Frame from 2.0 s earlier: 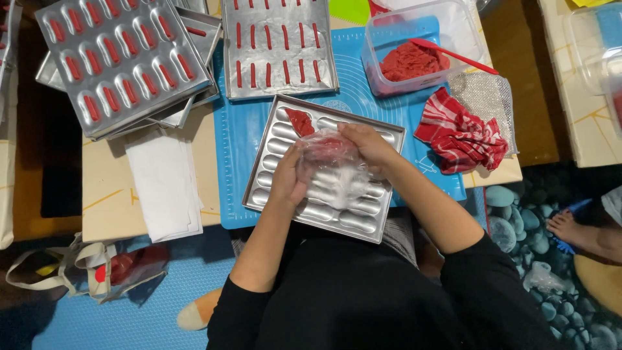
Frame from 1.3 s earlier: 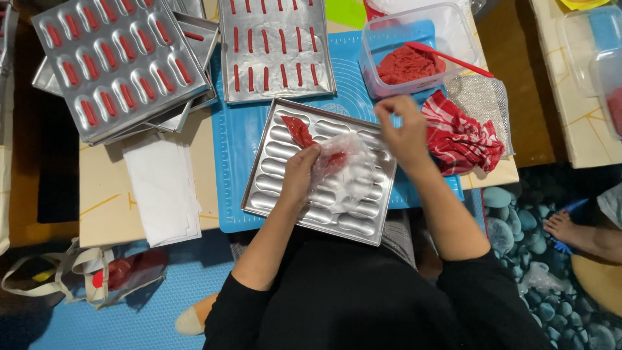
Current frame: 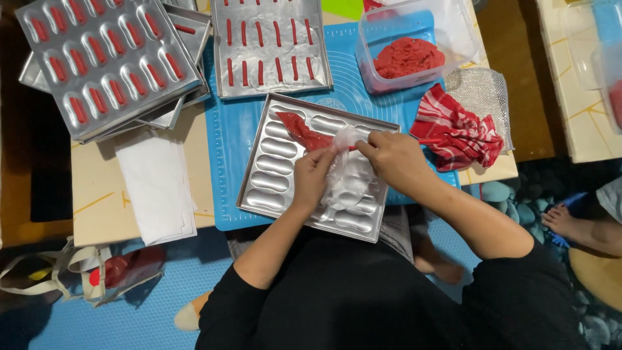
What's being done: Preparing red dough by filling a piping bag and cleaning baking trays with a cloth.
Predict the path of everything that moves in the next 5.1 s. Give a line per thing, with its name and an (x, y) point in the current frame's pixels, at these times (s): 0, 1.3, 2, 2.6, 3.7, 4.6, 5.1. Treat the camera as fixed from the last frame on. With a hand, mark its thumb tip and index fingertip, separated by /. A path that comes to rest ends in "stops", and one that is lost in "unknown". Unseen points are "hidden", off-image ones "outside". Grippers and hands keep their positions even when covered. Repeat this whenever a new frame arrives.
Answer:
clear plastic piping bag with red dough: (332, 154) (322, 157) (317, 157) (319, 162) (317, 175) (312, 169) (318, 164)
red silicone spatula: (374, 152) (371, 134) (364, 129) (368, 161) (368, 150) (357, 160) (369, 156)
left hand: (334, 150)/(339, 151) (290, 150)/(304, 152) (283, 147)/(300, 143) (298, 156)/(302, 148) (318, 148)/(318, 150) (319, 132)/(321, 134) (320, 126)/(319, 129)
right hand: (366, 146)/(361, 146) (356, 149)/(360, 131) (350, 135)/(350, 135) (354, 167)/(355, 166) (338, 147)/(341, 150) (344, 161)/(329, 154) (357, 154)/(343, 145)

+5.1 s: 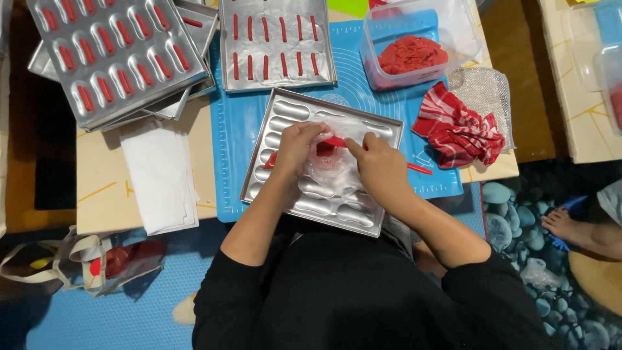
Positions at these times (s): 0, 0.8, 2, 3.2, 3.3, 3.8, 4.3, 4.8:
clear plastic piping bag with red dough: (323, 162) (339, 156) (321, 169) (283, 158) (288, 157) (290, 177) (282, 174) (289, 170)
red silicone spatula: (374, 156) (359, 166) (376, 161) (348, 149) (353, 160) (334, 181) (329, 160) (342, 162)
left hand: (326, 124)/(325, 128) (324, 132)/(316, 115) (306, 187)/(312, 183) (247, 151)/(270, 142) (249, 141)/(273, 134) (276, 189)/(276, 179) (279, 193)/(275, 179) (271, 169)/(271, 163)
right hand: (362, 153)/(349, 144) (355, 165)/(353, 161) (355, 156)/(353, 152) (335, 154)/(340, 155) (341, 165)/(347, 168) (318, 184)/(320, 184) (309, 153)/(313, 155) (326, 164)/(330, 169)

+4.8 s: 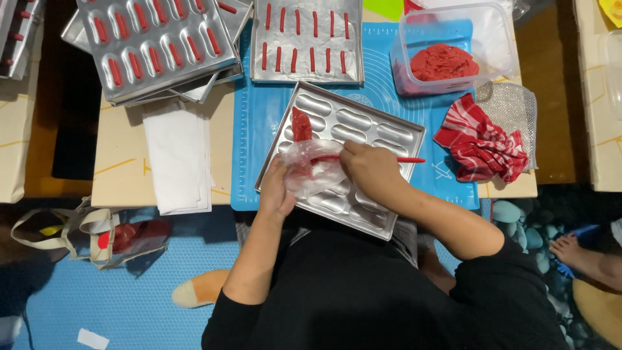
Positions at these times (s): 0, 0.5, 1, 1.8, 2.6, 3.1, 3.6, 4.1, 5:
clear plastic piping bag with red dough: (308, 162) (312, 164) (298, 161) (307, 162) (319, 164) (316, 164) (329, 139) (352, 127) (366, 140)
red silicone spatula: (363, 158) (365, 179) (336, 158) (353, 167) (373, 166) (377, 160) (496, 72) (499, 51) (483, 66)
left hand: (291, 159)/(290, 153) (299, 171)/(302, 163) (286, 173)/(284, 169) (297, 181)/(302, 176) (312, 173)/(313, 165) (307, 152)/(310, 150) (308, 130)/(322, 130) (341, 109)/(325, 79) (412, 66)/(403, 47)
right hand: (347, 159)/(350, 164) (345, 175)/(350, 179) (319, 148)/(322, 152) (333, 162)/(335, 166) (350, 160)/(355, 166) (354, 157)/(359, 162) (483, 65)/(479, 58) (484, 46)/(481, 45) (466, 66)/(460, 63)

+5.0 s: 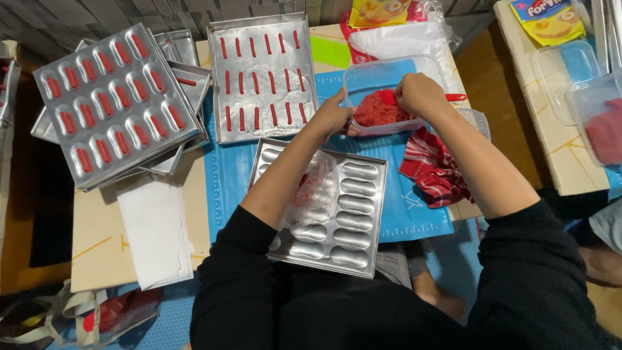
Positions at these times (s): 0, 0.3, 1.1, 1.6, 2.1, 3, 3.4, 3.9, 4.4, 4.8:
clear plastic piping bag with red dough: (317, 185) (317, 185) (317, 185) (317, 185) (317, 185) (317, 185) (317, 185) (317, 185) (298, 194) (293, 198)
red silicone spatula: (420, 97) (417, 97) (410, 100) (404, 104) (400, 103) (394, 98) (392, 93) (416, 88) (421, 122) (350, 178)
lump of red dough: hidden hidden hidden hidden (363, 103) (361, 96) (362, 89) (382, 84) (386, 105) (318, 172)
left hand: (352, 108)/(343, 91) (351, 108)/(343, 91) (355, 105)/(344, 91) (355, 105)/(344, 90) (354, 104)/(344, 90) (352, 101)/(341, 89) (352, 107)/(343, 91) (351, 105)/(335, 97) (276, 199)/(273, 184) (276, 185)/(287, 183)
right hand: (404, 99)/(399, 97) (398, 102)/(395, 97) (384, 105)/(378, 106) (380, 110)/(373, 111) (380, 108)/(374, 107) (382, 101)/(377, 96) (387, 96)/(379, 93) (411, 93)/(404, 89) (422, 119)/(414, 108) (351, 177)/(341, 169)

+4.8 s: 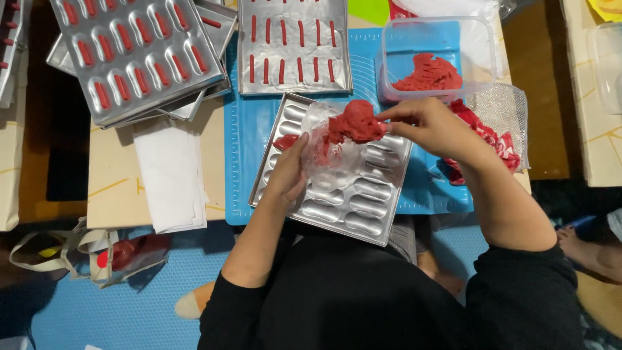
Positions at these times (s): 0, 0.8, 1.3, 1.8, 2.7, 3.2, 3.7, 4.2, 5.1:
clear plastic piping bag with red dough: (323, 150) (329, 149) (325, 149) (322, 148) (311, 146) (309, 144) (326, 119) (350, 117) (339, 148)
red silicone spatula: (394, 126) (377, 136) (369, 137) (363, 138) (472, 65) (459, 72) stops
lump of red dough: (356, 122) (329, 145) (326, 144) (324, 143) (309, 144) (307, 143) (314, 119) (344, 119) (319, 139)
left hand: (308, 133)/(317, 135) (337, 144)/(322, 134) (327, 146)/(307, 129) (324, 146)/(303, 128) (299, 152)/(287, 133) (297, 150)/(278, 131) (279, 102)/(281, 101) (331, 91)/(333, 93) (310, 116)/(308, 120)
right hand: (390, 130)/(379, 121) (353, 141)/(353, 140) (353, 144)/(347, 143) (344, 150)/(342, 146) (462, 59)/(449, 49) (338, 130)/(340, 126) (395, 81)/(390, 77) (343, 129)/(351, 105) (342, 157)/(352, 143)

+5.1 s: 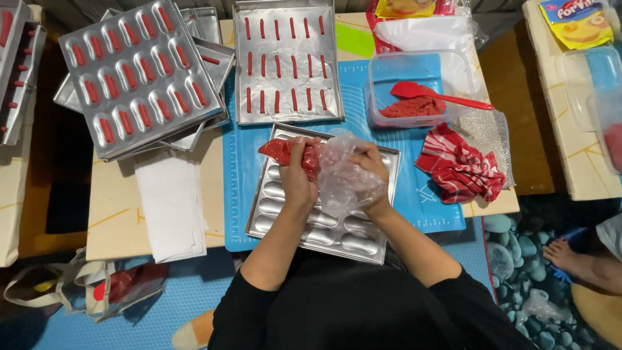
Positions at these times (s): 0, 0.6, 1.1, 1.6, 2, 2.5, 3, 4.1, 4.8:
clear plastic piping bag with red dough: (328, 167) (326, 174) (320, 165) (326, 176) (329, 175) (325, 172) (324, 180) (330, 179) (319, 167)
lump of red dough: (309, 159) (310, 164) (301, 169) (305, 170) (308, 169) (300, 170) (308, 167) (306, 168) (295, 164)
left hand: (300, 138)/(299, 142) (328, 151)/(320, 155) (268, 144)/(280, 155) (338, 164)/(317, 156) (332, 163)/(317, 158) (323, 160)/(307, 155) (344, 170)/(327, 159) (308, 152)/(307, 155) (318, 155)/(300, 153)
right hand: (332, 176)/(341, 162) (320, 178)/(333, 181) (357, 191)/(341, 181) (336, 181)/(333, 173) (349, 178)/(347, 174) (337, 176)/(332, 170) (334, 189)/(323, 187) (318, 188)/(326, 156) (310, 194)/(323, 145)

